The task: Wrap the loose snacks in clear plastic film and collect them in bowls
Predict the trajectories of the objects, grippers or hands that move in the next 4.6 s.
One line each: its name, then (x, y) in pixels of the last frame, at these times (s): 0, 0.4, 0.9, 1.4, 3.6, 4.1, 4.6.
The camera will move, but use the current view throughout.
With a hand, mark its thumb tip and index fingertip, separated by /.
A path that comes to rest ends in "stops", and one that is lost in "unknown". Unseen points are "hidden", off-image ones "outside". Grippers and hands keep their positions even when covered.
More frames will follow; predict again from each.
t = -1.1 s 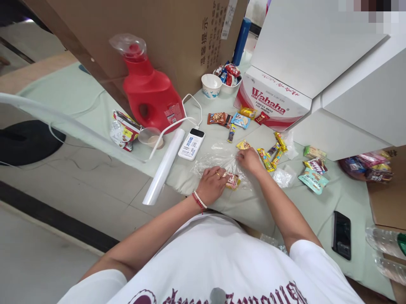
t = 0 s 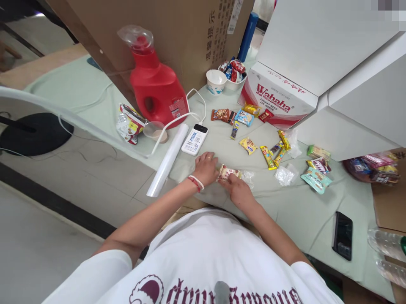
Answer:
yellow and red snack packet: (229, 173) (230, 174) (236, 178) (230, 175) (334, 165) stops
clear plastic film sheet: (232, 174) (232, 175) (237, 178) (230, 174) (334, 165) stops
roll of plastic film: (167, 160) (167, 160) (167, 160) (167, 160) (167, 160) (173, 155) (174, 154)
light blue snack packet: (244, 117) (244, 117) (244, 117) (244, 117) (244, 117) (244, 117) (256, 122)
left hand: (215, 169)/(219, 158) (218, 174)/(221, 174) (230, 176)/(234, 175) (225, 175)/(230, 171) (194, 172)/(199, 168) (170, 173)/(161, 167) (171, 170)/(164, 167)
right hand: (229, 186)/(218, 181) (231, 186)/(219, 184) (248, 181)/(249, 177) (233, 168)/(230, 171) (300, 158)/(295, 155) (246, 137)/(244, 140) (231, 120)/(230, 112)

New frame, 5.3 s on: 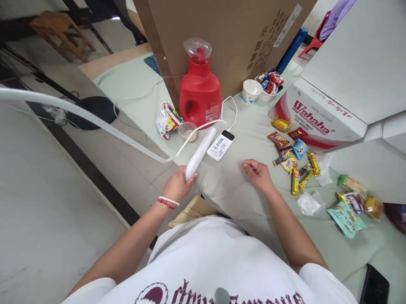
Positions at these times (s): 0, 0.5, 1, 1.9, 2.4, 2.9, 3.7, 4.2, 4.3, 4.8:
roll of plastic film: (199, 155) (213, 169) (243, 197) (240, 185) (236, 187) (228, 184) (233, 174) stops
clear plastic film sheet: hidden hidden hidden (280, 198) (291, 208) (264, 199) (267, 195) stops
brown snack packets: (279, 141) (279, 141) (279, 141) (279, 141) (279, 141) (279, 141) (276, 135) (298, 128) (294, 135) (302, 140)
left hand: (195, 175)/(189, 172) (204, 194)/(202, 190) (228, 181)/(241, 189) (248, 187)/(242, 180) (246, 183)/(240, 180) (236, 183)/(232, 176) (256, 209)/(266, 202) (254, 209)/(263, 202) stops
right hand: (246, 164)/(243, 166) (215, 169)/(217, 179) (245, 185)/(246, 195) (324, 198)/(313, 203) (350, 216)/(337, 218) (303, 213)/(298, 216) (272, 144)/(280, 137) (288, 135)/(295, 128) (286, 144)/(291, 134) (292, 148)/(297, 142)

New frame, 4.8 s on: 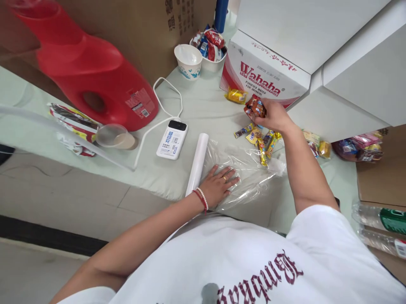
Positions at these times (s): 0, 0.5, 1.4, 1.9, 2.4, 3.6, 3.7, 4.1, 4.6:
roll of plastic film: (197, 167) (197, 167) (195, 178) (195, 175) (196, 175) (144, 175) (142, 171) (143, 159) (141, 170)
clear plastic film sheet: (241, 175) (237, 177) (231, 186) (231, 186) (231, 186) (241, 193) (240, 196) (234, 186) (233, 191)
brown snack packets: (254, 108) (266, 206) (237, 176) (241, 173) (239, 175) (245, 181) (245, 181) (243, 174) (240, 176)
left hand: (230, 191)/(239, 180) (226, 188)/(234, 177) (201, 168)/(196, 158) (201, 170)/(194, 158) (204, 169)/(193, 165) (153, 167)/(143, 163) (152, 165)/(140, 159) (156, 163)/(142, 153) (223, 184)/(226, 169)
right hand: (249, 119)/(253, 112) (266, 212)/(262, 201) (233, 180)/(237, 169) (238, 169)/(248, 164) (234, 178)/(241, 160) (212, 176)/(207, 163) (218, 180)/(210, 170) (244, 179)/(249, 170) (242, 182)/(240, 170)

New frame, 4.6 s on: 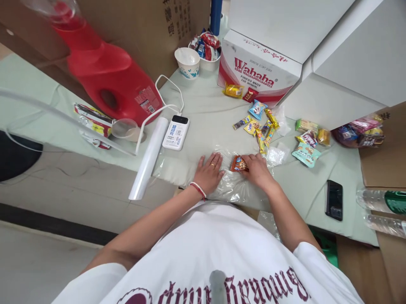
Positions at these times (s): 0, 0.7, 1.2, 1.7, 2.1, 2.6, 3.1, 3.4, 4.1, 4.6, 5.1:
clear plastic film sheet: (233, 179) (237, 178) (237, 165) (243, 163) (238, 161) (238, 167) (236, 168) (247, 165) (248, 167) (273, 168) (325, 149)
brown snack packets: (240, 164) (240, 166) (240, 166) (245, 165) (244, 164) (236, 167) (235, 167) (244, 167) (247, 168) (272, 169) (325, 149)
left hand: (223, 171)/(226, 158) (209, 194)/(213, 194) (214, 157)/(210, 161) (229, 167)/(239, 161) (236, 170)/(244, 163) (212, 165)/(221, 166) (216, 171)/(215, 172) (237, 162)/(242, 165) (245, 165)/(241, 157) (247, 185)/(254, 165) (198, 174)/(199, 170)
right hand: (241, 170)/(240, 159) (259, 200)/(257, 200) (260, 164)/(259, 166) unknown

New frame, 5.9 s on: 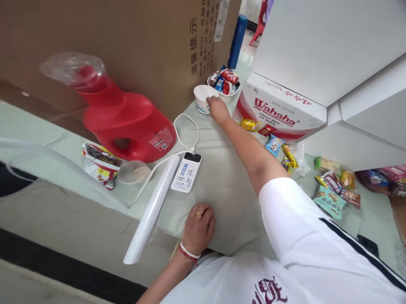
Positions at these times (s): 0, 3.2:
white and blue paper cup: (204, 99) outside
right hand: (209, 103)/(205, 103) (333, 177)/(325, 177)

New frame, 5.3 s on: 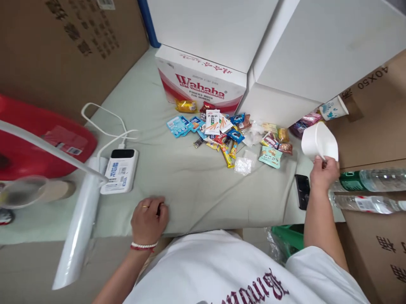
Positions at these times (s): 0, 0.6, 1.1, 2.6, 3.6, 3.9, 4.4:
white plastic bowl: hidden (307, 139) (316, 141) (276, 191) stops
small clear plastic bag: (244, 164) (244, 164) (244, 164) (210, 201) (201, 201) (211, 191) (219, 192)
left hand: (161, 203)/(165, 202) (162, 204)/(165, 202) (163, 204)/(166, 202) (206, 202)/(203, 199) (202, 213)/(195, 216) (178, 202)/(179, 206) (191, 197)/(191, 205)

